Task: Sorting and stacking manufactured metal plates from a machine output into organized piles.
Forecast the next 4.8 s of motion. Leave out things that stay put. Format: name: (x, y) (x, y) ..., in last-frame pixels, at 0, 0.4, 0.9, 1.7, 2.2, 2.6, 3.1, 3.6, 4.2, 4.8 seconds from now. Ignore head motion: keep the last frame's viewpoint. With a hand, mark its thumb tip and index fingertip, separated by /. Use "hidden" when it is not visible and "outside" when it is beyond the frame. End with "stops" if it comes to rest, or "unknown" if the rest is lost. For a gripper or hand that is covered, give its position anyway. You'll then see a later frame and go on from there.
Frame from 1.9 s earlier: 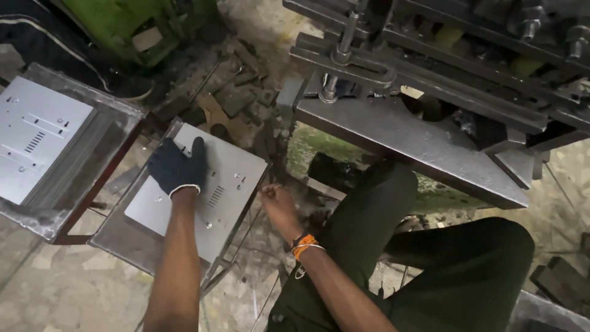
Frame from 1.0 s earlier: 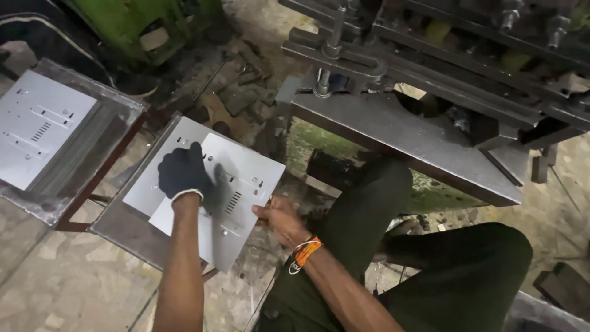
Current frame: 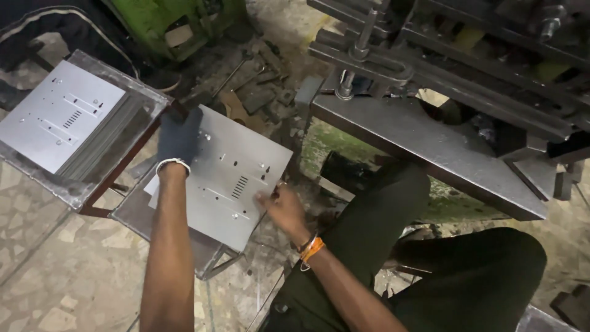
perforated metal plate: (228, 177) (278, 173) (508, 171) (537, 112) (557, 118) (585, 165) outside (558, 116) (531, 116) (452, 162)
left hand: (196, 111)/(182, 118) (243, 115)/(229, 118) (395, 166)/(400, 162) (406, 108)/(408, 114) (405, 108)/(408, 113) (417, 137)/(438, 143) (409, 177)/(426, 170) (410, 108)/(419, 106) (404, 103)/(413, 101) (361, 151)/(360, 149)
right hand: (258, 196)/(264, 188) (299, 192)/(301, 186) (504, 195)/(488, 185) (508, 151)/(500, 148) (508, 149)/(499, 143) (478, 175)/(493, 159) (475, 170)/(508, 136) (513, 153)/(506, 143) (504, 149)/(499, 147) (450, 192)/(449, 190)

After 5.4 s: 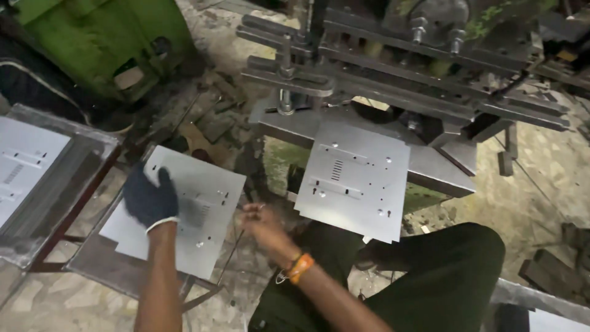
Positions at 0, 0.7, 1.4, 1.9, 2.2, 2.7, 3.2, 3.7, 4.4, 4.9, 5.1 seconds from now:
perforated metal plate: (180, 210) (307, 181) (390, 126) (388, 126) (384, 135) (401, 187) (401, 126) (390, 121) (368, 160) (359, 173) (359, 173)
perforated metal plate: (115, 224) (115, 224) (115, 224) (115, 224) (115, 224) (115, 224) (115, 224) (115, 224) (115, 224) (169, 197) (167, 199)
left hand: (165, 171)/(145, 165) (259, 192)/(259, 179) (341, 116)/(342, 120) (336, 113)/(337, 117) (326, 114)/(346, 116) (362, 166)/(374, 155) (359, 108)/(365, 106) (343, 88)/(354, 90) (241, 134)/(248, 130) (140, 192)/(116, 201) (160, 199)/(113, 201)
right hand: (245, 220)/(245, 210) (349, 211)/(348, 197) (438, 144)/(432, 142) (435, 143)/(432, 141) (420, 163)/(428, 165) (374, 158)/(404, 102) (450, 134)/(445, 135) (435, 124)/(431, 127) (423, 150)/(441, 132) (238, 218)/(237, 203) (213, 240)/(214, 234)

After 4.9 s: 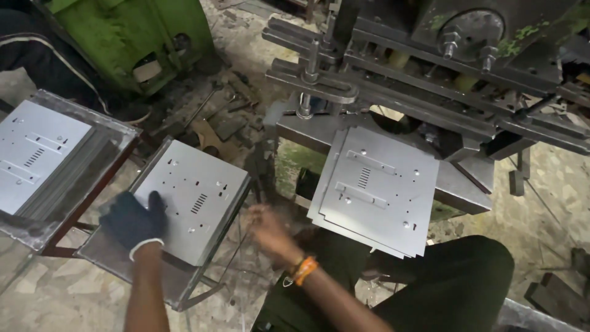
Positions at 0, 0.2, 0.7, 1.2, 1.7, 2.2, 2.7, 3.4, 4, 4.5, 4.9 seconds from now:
perforated metal plate: (184, 201) (182, 203) (185, 203) (188, 204) (206, 199) (230, 190) (191, 195) (207, 220) (208, 207) (201, 194) (285, 169)
left hand: (155, 193)/(131, 200) (175, 201)/(129, 201) (160, 198)/(129, 205) (146, 212)/(136, 233) (150, 185)/(138, 206) (185, 197)/(179, 215) (117, 180)/(76, 185) (203, 214)/(175, 211) (148, 205)/(136, 230) (151, 196)/(147, 217) (223, 175)/(225, 193)
right hand: (249, 227)/(249, 211) (222, 246)/(223, 240) (229, 244)/(229, 237) (228, 241)/(226, 238) (239, 237)/(240, 231) (269, 230)/(267, 215) (257, 244)/(259, 237) (246, 255)/(240, 252) (247, 239)/(247, 236) (242, 238)/(248, 212) (320, 216)/(327, 199)

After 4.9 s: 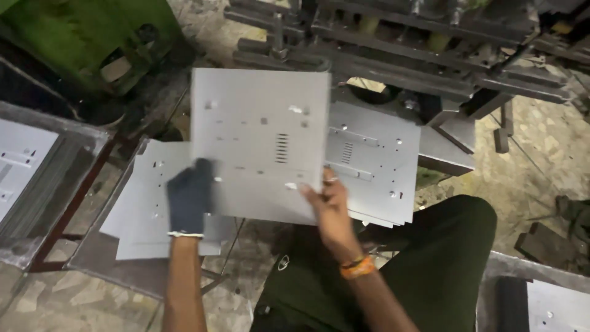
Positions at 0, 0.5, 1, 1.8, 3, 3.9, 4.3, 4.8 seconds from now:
perforated metal plate: (260, 145) (387, 121) (382, 106) (382, 114) (394, 112) (384, 109) (380, 110) (363, 162)
left hand: (200, 160)/(206, 179) (339, 121)/(344, 131) (333, 101)/(334, 109) (325, 106)/(340, 105) (356, 87)/(366, 86) (306, 109)/(312, 108) (300, 112)/(308, 114) (223, 138)/(233, 136)
right hand: (303, 188)/(308, 171) (437, 144)/(432, 137) (430, 121)/(432, 124) (422, 120)/(441, 111) (445, 125)/(439, 119) (430, 119)/(425, 115) (427, 119)/(423, 112) (383, 161)/(396, 140)

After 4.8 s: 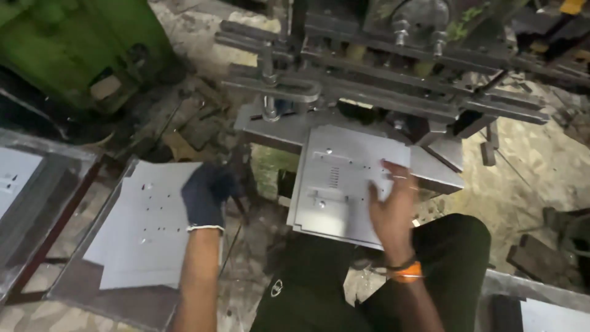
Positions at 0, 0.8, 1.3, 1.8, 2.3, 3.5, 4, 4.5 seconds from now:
perforated metal plate: (350, 184) (378, 219) stops
perforated metal plate: (159, 221) (169, 204) (327, 188) (381, 128) (373, 127) (374, 208) (406, 155) (391, 127)
left hand: (208, 162)/(218, 160) (151, 205)/(127, 211) (266, 192)/(271, 182) (330, 124)/(330, 123) (317, 115)/(318, 120) (316, 169)/(336, 163) (334, 158)/(344, 144) (332, 123)/(333, 122)
right hand: (370, 184)/(382, 164) (210, 224)/(205, 210) (365, 207)/(365, 194) (426, 147)/(419, 144) (414, 142)/(414, 148) (371, 166)/(371, 113) (443, 153)/(464, 140) (430, 140)/(424, 142)

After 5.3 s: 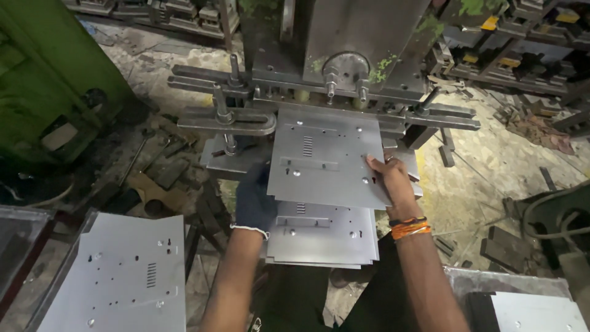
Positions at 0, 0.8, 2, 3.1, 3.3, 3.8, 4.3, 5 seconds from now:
perforated metal plate: (328, 157) (308, 229) stops
perforated metal plate: (127, 277) (127, 277) (121, 275) (321, 160) (318, 157) (319, 156) (327, 153) (343, 212)
left hand: (257, 167)/(271, 162) (189, 196)/(197, 195) (45, 272)/(47, 289) (277, 164)/(280, 158) (272, 160)/(275, 155) (270, 157)/(271, 151) (268, 161)/(279, 152) (307, 215)/(319, 196)
right hand: (369, 158)/(367, 157) (273, 213)/(271, 200) (172, 313)/(170, 306) (367, 161)/(369, 167) (363, 159)/(363, 163) (362, 157)/(360, 161) (362, 156)/(372, 150) (339, 198)/(352, 144)

